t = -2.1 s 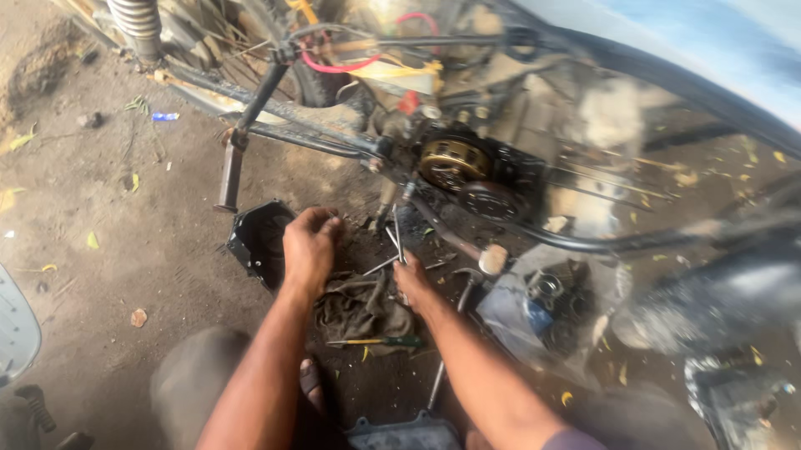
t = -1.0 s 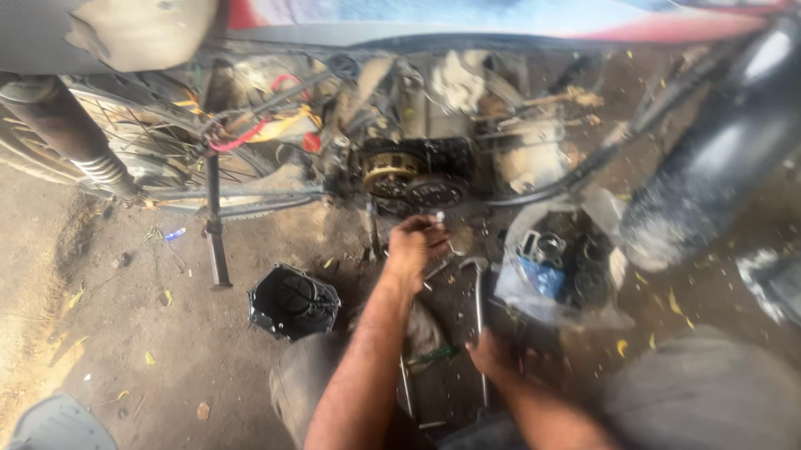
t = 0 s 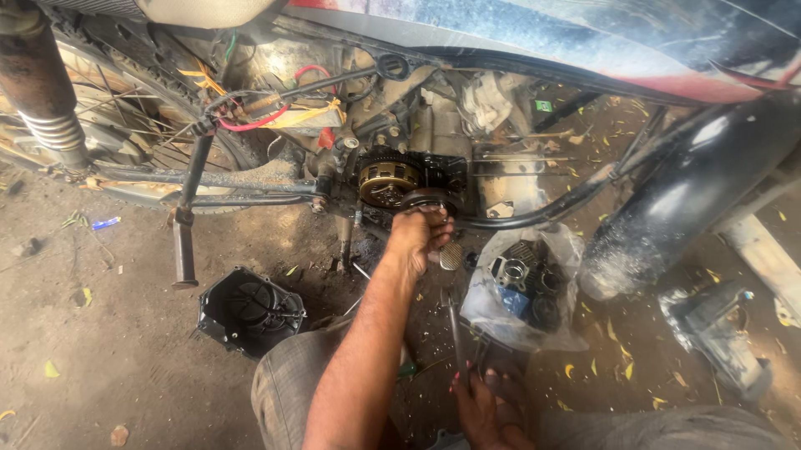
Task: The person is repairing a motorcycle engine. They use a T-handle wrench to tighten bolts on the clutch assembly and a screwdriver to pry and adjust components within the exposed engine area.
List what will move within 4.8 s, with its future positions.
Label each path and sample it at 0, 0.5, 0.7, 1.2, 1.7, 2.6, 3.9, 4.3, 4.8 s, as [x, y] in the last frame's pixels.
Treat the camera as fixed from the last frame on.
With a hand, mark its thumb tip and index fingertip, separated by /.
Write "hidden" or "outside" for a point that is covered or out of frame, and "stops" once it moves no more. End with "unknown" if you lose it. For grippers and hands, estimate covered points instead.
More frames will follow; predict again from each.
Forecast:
long T-handle socket wrench: hidden hidden hidden hidden hidden hidden [368, 383] [378, 365] [432, 302]
steel claw hammer: [458, 347] [483, 335] [489, 304] [471, 267] [473, 281] [471, 275] [441, 310] stops
left hand: [440, 213]/[445, 210] [439, 210]/[438, 205] [439, 209]/[437, 205] [436, 210]/[434, 206] [437, 210]/[436, 205] [435, 210]/[434, 205] [235, 288]/[237, 283] [262, 303]/[263, 296] [385, 386]/[337, 359]
right hand: [457, 378]/[459, 372] [487, 339]/[493, 335] [494, 295]/[508, 302] [487, 270]/[491, 266] [484, 269]/[495, 276] [486, 280]/[488, 284] [362, 381]/[373, 376] [366, 373]/[372, 371] [428, 298]/[416, 306]

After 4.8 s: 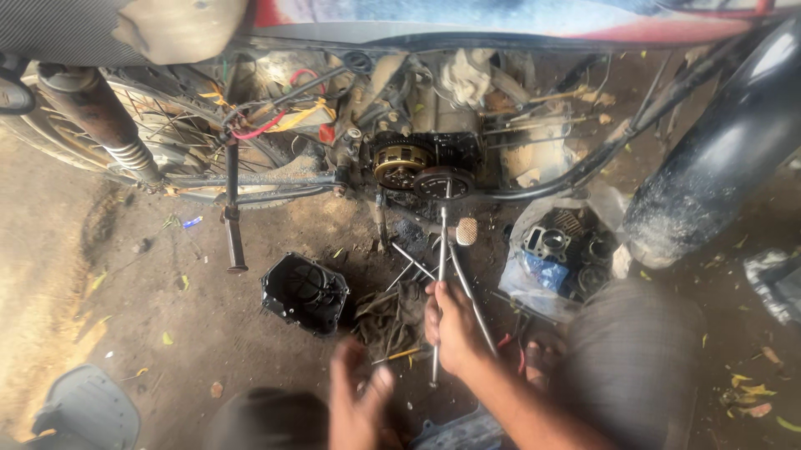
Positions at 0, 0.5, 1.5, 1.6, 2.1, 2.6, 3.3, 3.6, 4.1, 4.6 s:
long T-handle socket wrench: [441, 290] [445, 281] [440, 272] [441, 270] [454, 282] [470, 308] [468, 278] [461, 290] stops
small steel screwdriver bit: [449, 189] [451, 193] [447, 187] [447, 189] [456, 195] [470, 214] [467, 197] stops
left hand: [387, 369]/[352, 341] [465, 399]/[428, 351] [452, 348]/[420, 306] [459, 350]/[429, 311] [463, 360]/[451, 348] [483, 392]/[465, 381] [468, 344]/[462, 321] [448, 345]/[443, 324] [409, 368]/[413, 365] [403, 300]/[398, 289]
right hand: [440, 286]/[429, 293] [449, 272]/[433, 279] [427, 350]/[412, 339] [451, 334]/[436, 326] [497, 306]/[485, 304] [493, 308]/[483, 308] [478, 329]/[468, 331] [462, 311]/[454, 316] [451, 307]/[459, 297] [458, 302]/[450, 302]

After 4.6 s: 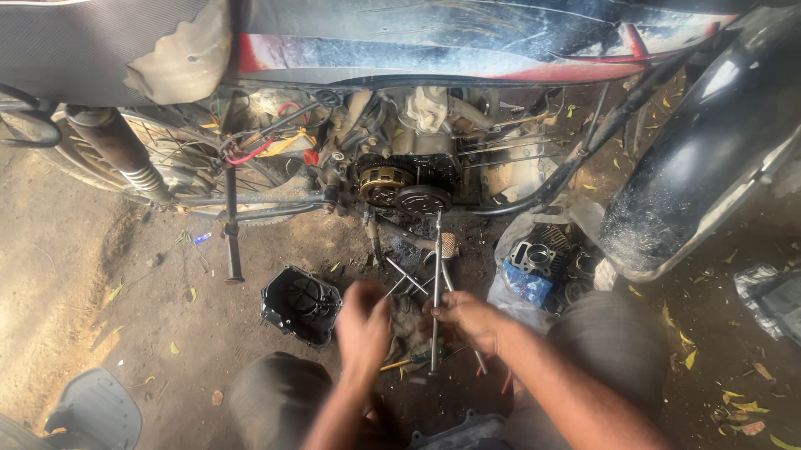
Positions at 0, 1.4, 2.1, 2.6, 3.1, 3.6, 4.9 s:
long T-handle socket wrench: [437, 300] [444, 302] [380, 352] stops
steel claw hammer: [451, 290] [451, 290] [457, 308] [461, 309] [457, 326] [445, 333] [504, 257]
small steel screwdriver bit: [439, 219] hidden [403, 215] hidden hidden hidden [413, 222]
left hand: [382, 305]/[378, 295] [478, 242]/[472, 246] [404, 223]/[409, 217] [405, 225]/[411, 222] [408, 222]/[415, 218] [408, 215]/[412, 214] [413, 214]/[416, 212]
right hand: [433, 309]/[427, 309] [430, 354]/[434, 351] [459, 337]/[470, 330] [460, 328]/[474, 323] [462, 350]/[474, 346] [451, 371]/[455, 362] [482, 268]/[511, 256]

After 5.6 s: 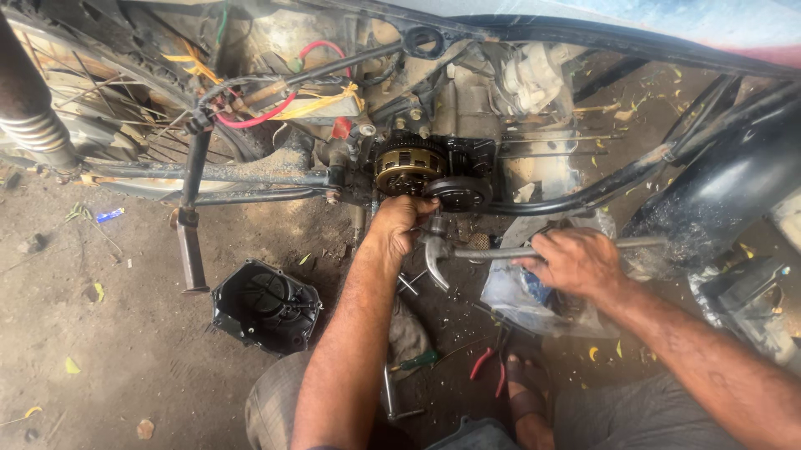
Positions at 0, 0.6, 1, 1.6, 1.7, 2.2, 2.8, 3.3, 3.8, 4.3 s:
long T-handle socket wrench: [387, 381] [387, 381] [387, 381] [387, 381] [374, 362] [432, 330] [499, 336] [496, 322] [479, 297] [468, 281]
steel claw hammer: [526, 252] [516, 294] [494, 323] [467, 321] stops
left hand: [433, 201]/[434, 196] [436, 202]/[434, 196] [434, 198]/[433, 196] [282, 239]/[285, 232] [273, 246]/[278, 238] [359, 274]/[372, 259] [431, 238]/[432, 218] [429, 235]/[427, 214] [428, 353]/[419, 345] [419, 366]/[400, 341]
right hand: [516, 277]/[550, 264] [515, 292]/[548, 278] [497, 331]/[512, 316] [391, 382]/[398, 377] [376, 394]/[389, 384] [429, 375]/[414, 388] [459, 342]/[444, 371] [455, 338]/[443, 368] [446, 341]/[430, 361] [445, 337]/[421, 358]

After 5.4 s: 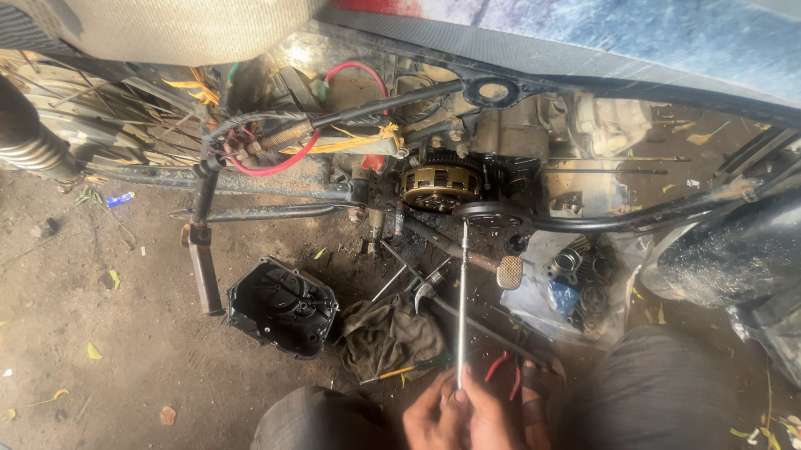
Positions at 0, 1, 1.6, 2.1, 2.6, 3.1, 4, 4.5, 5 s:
long T-handle socket wrench: [462, 337] [479, 349] [480, 348] [470, 339] [461, 356] [466, 381] [474, 424] stops
steel claw hammer: [486, 333] [486, 333] [486, 333] [486, 333] [486, 333] [486, 333] [487, 325] [489, 336] [599, 377]
small steel screwdriver bit: [466, 233] [491, 234] [491, 241] [481, 234] hidden hidden [504, 215] [516, 222] [518, 221]
left hand: [461, 395]/[457, 371] [325, 443]/[344, 417] outside/[348, 431] [452, 299]/[442, 282] [458, 209]/[453, 219] [458, 268]/[456, 272] [504, 220]/[508, 216] [514, 223]/[512, 222] [509, 220]/[505, 216]
right hand: [478, 362]/[475, 360] [465, 376]/[465, 373] [473, 381]/[475, 374] [457, 371]/[454, 368] [459, 371]/[440, 365] [422, 401]/[421, 398] [486, 341]/[493, 325] [476, 338]/[481, 326] [589, 366]/[592, 357]

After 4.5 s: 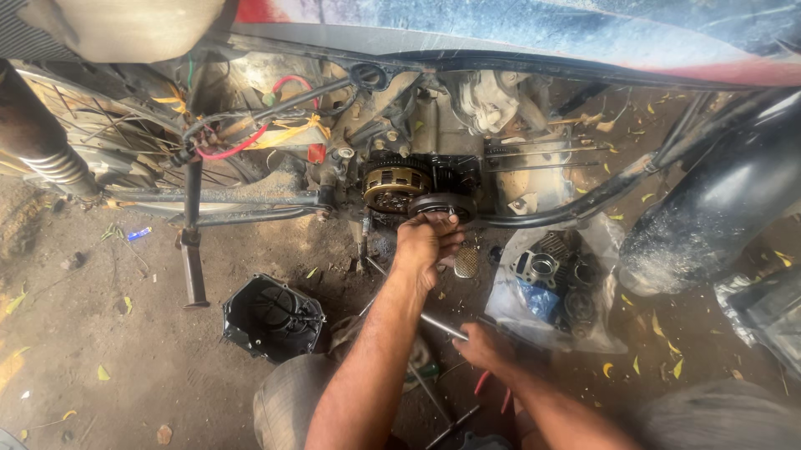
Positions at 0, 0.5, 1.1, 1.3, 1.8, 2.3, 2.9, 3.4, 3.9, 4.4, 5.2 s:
long T-handle socket wrench: [432, 394] [432, 394] [432, 394] [432, 394] [432, 394] [432, 394] [432, 394] [432, 394] [432, 394] [414, 383] [475, 350]
steel claw hammer: [457, 333] [540, 349] [540, 280] [537, 278] [537, 277] [538, 291] [535, 297] [541, 272] [492, 343] [481, 317] [481, 317]
left hand: [452, 218]/[452, 217] [450, 217]/[446, 213] [449, 213]/[442, 210] [448, 212]/[443, 210] [449, 212]/[443, 211] [449, 218]/[452, 221] [449, 218]/[452, 220] [450, 216]/[451, 218] [395, 252]/[403, 243] [266, 308]/[272, 296] [410, 334]/[396, 317]
right hand: [458, 344]/[465, 333] [554, 356]/[560, 350] [543, 284]/[550, 265] [542, 278]/[546, 262] [537, 279]/[544, 259] [543, 279]/[547, 267] [538, 287]/[543, 271] [543, 280]/[549, 262] [486, 349]/[490, 338] [429, 397]/[435, 393] [472, 341]/[445, 338]

